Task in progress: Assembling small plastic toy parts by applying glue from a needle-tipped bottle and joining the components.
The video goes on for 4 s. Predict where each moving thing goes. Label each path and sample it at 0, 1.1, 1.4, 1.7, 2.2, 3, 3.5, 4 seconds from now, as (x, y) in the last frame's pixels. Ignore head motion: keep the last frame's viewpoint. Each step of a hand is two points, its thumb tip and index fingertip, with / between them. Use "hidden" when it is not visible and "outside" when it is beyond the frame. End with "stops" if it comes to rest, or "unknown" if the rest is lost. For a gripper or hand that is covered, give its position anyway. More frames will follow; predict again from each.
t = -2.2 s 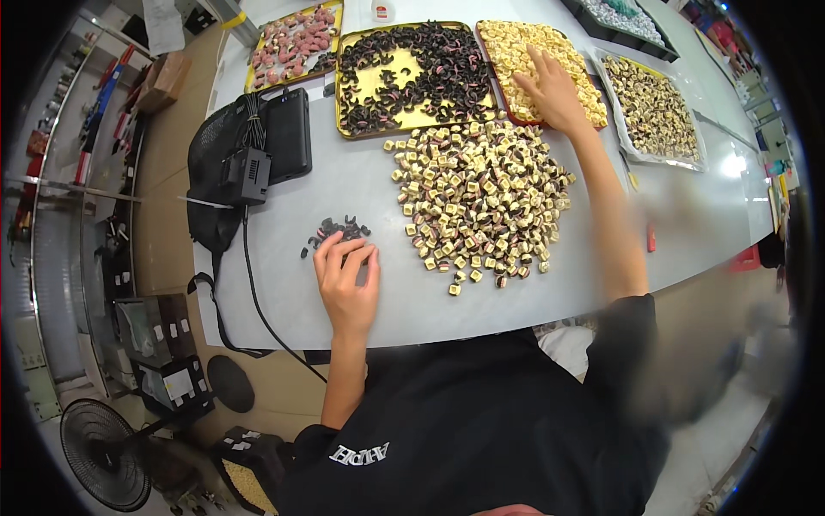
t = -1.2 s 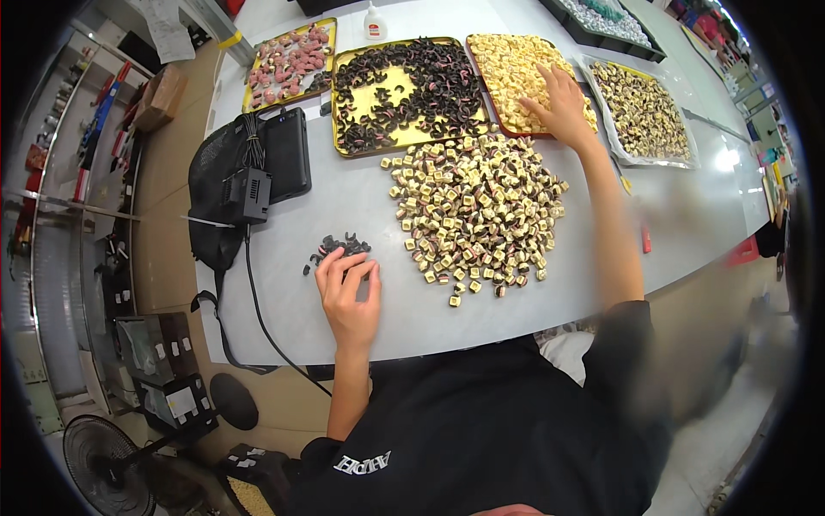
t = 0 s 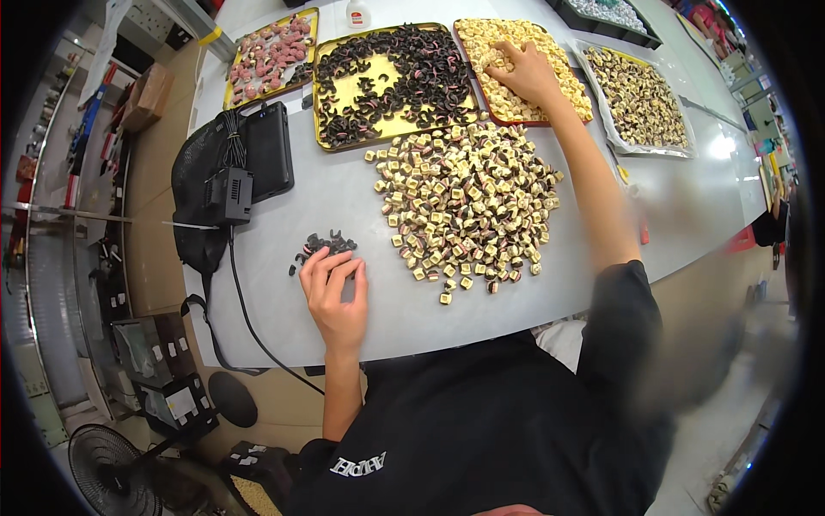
handful of cream toy heads: hidden hidden hidden (511, 59) (526, 37) (601, 236) (605, 240) hidden
right hand: (491, 68)/(497, 46) (496, 63)/(502, 45) (499, 62)/(503, 43) (499, 57)/(505, 43) (513, 38)/(525, 26) (596, 229)/(605, 212) (590, 246)/(596, 225) (582, 240)/(583, 224)

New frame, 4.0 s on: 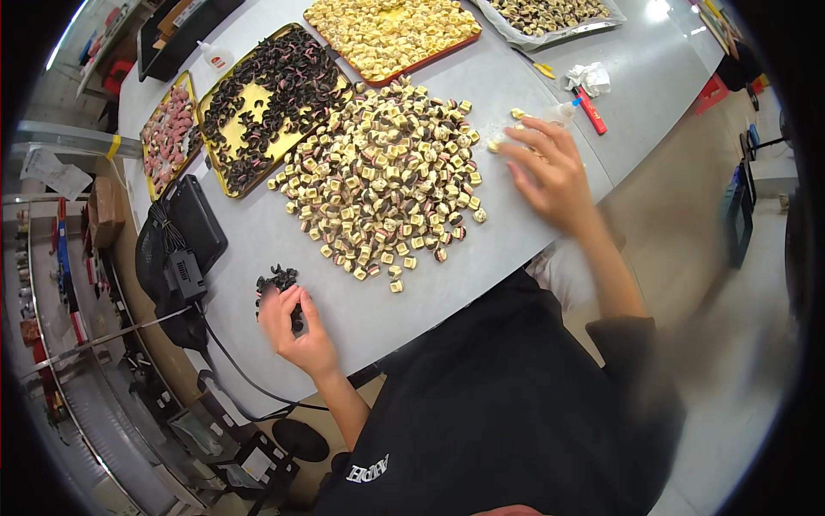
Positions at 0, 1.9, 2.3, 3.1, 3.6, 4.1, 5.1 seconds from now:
right hand: (523, 162)/(514, 145) outside outside (585, 117)/(597, 92) (541, 113)/(550, 89) (553, 114)/(554, 95) (570, 125)/(567, 109)

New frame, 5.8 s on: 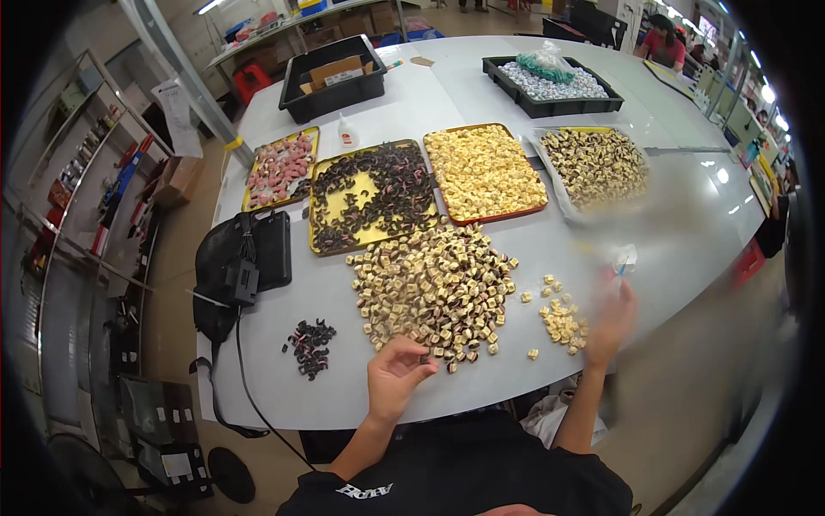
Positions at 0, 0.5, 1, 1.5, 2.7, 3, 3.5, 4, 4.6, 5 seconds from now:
glue bottle with blue needle tip: (611, 286) (586, 312) (506, 351) (499, 363) (498, 368) (501, 366) (498, 366) (536, 351) (591, 277) (588, 279)
black curved toy piece: (427, 360) (424, 377) (435, 388) (444, 395) (443, 398) (443, 398) (441, 396) (438, 394) stops
left hand: (436, 366)/(426, 351) (434, 383)/(423, 369) (445, 398)/(432, 381) (454, 404)/(442, 389) (457, 408)/(439, 394) (456, 410)/(438, 395) unknown
right hand: (610, 294)/(618, 280) (607, 325)/(595, 295) (527, 345)/(505, 335) (520, 352)/(499, 346) (519, 359)/(498, 350) (523, 359)/(502, 349) (519, 361)/(502, 352) (555, 348)/(542, 329) (592, 282)/(609, 268) (530, 361)/(534, 351)

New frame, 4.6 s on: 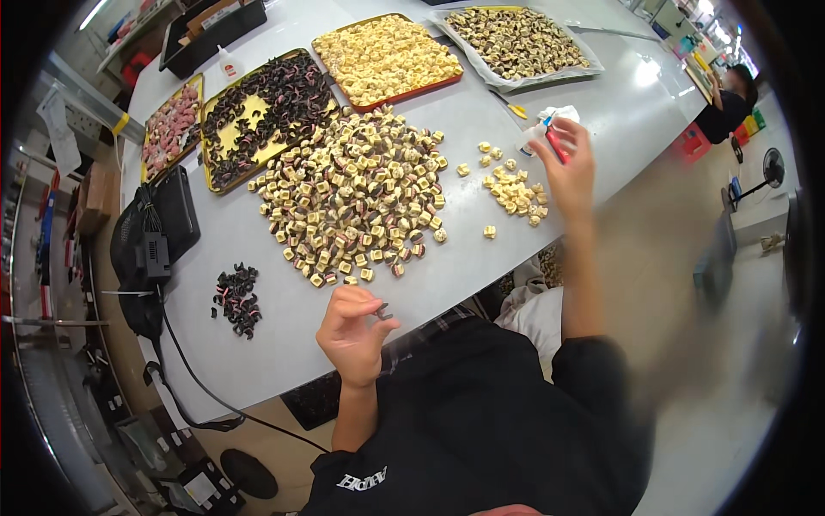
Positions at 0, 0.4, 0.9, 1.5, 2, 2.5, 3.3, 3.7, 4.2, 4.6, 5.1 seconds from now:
black curved toy piece: (383, 311) (383, 313) (391, 305) (410, 311) (435, 266) (422, 312) (392, 256) hidden hidden hidden hidden
cream toy head: (490, 232) (484, 237) (415, 300) (413, 313) (438, 267) (417, 321) (384, 263) hidden hidden hidden hidden
left hand: (405, 322)/(378, 308) (404, 321)/(379, 309) (408, 313)/(384, 300) (421, 322)/(404, 306) (391, 309)/(384, 297) (417, 316)/(408, 298) (363, 311)/(350, 294) (265, 331)/(250, 320) (260, 331)/(252, 326) (258, 327)/(253, 327) (320, 322)/(315, 314)
right hand: (534, 145)/(550, 128) (487, 244)/(489, 231) (427, 302)/(423, 273) (425, 312)/(409, 280) (448, 270)/(425, 255) (430, 316)/(416, 256) (402, 272)/(402, 242) (406, 179)/(406, 159) (543, 190)/(544, 178) (562, 184)/(567, 169) (523, 157)/(549, 134)

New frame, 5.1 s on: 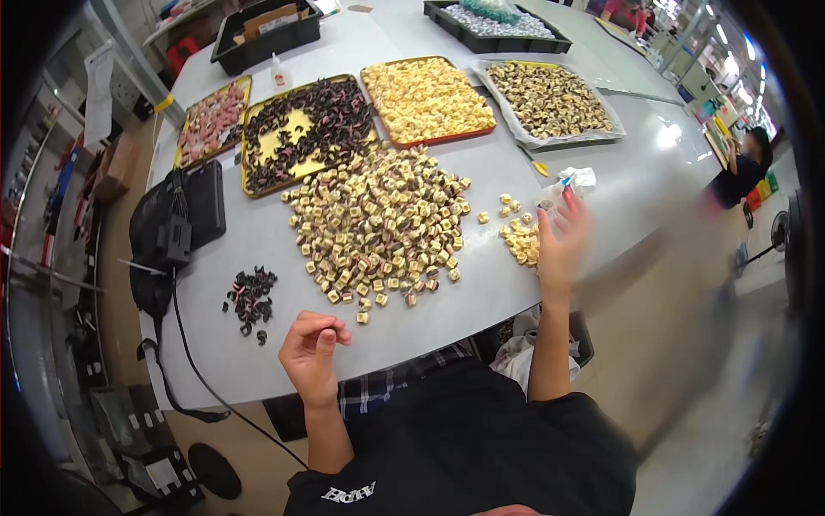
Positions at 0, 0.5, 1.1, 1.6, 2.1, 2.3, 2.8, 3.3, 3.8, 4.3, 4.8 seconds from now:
glue bottle with blue needle tip: (554, 196) (552, 191) (452, 272) (439, 284) (440, 283) (440, 282) (439, 281) (507, 228) (538, 178) (532, 182) (532, 182)
left hand: (335, 331)/(331, 324) (348, 328)/(346, 309) (394, 344)/(378, 325) (402, 348)/(386, 329) (403, 349)/(387, 328) (402, 349)/(386, 328) (402, 347)/(387, 324) (386, 344)/(369, 326) (380, 334)/(365, 318) (381, 342)/(364, 323) (392, 339)/(374, 318)
right hand: (543, 212)/(569, 193) (543, 198)/(555, 187) (478, 255)/(450, 257) (458, 271)/(436, 272) unknown

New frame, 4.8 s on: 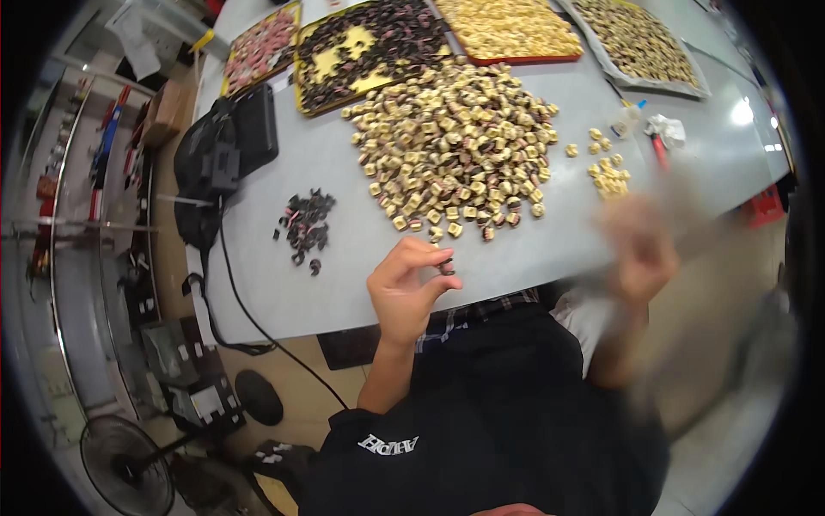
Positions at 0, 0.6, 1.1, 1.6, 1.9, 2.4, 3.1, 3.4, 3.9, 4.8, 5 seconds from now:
black curved toy piece: (446, 267) (455, 268) (461, 258) (422, 266) (399, 276) (427, 268) (406, 251) (398, 252) (406, 245) (349, 202) (349, 202)
cream toy head: hidden (467, 266) (469, 257) (427, 269) (402, 281) (432, 269) (408, 247) (402, 249) (410, 242) (347, 200) (347, 200)
left hand: (463, 277)/(446, 252) (466, 283)/(450, 252) (469, 270)/(455, 237) (440, 270)/(428, 247) (399, 279)/(411, 268) (420, 283)/(438, 249) (380, 260)/(422, 240) (368, 257)/(420, 245) (392, 251)/(414, 232) (321, 277)/(309, 263) (328, 273)/(319, 267)
right hand: (610, 222)/(618, 208) (469, 275)/(472, 262) (467, 267)/(468, 255) (461, 271)/(456, 264) (478, 257)/(474, 254) (492, 256)/(490, 250) (482, 272)/(479, 264) (481, 277)/(476, 270) (477, 278)/(473, 268) (654, 160)/(677, 146) (644, 130)/(670, 121)

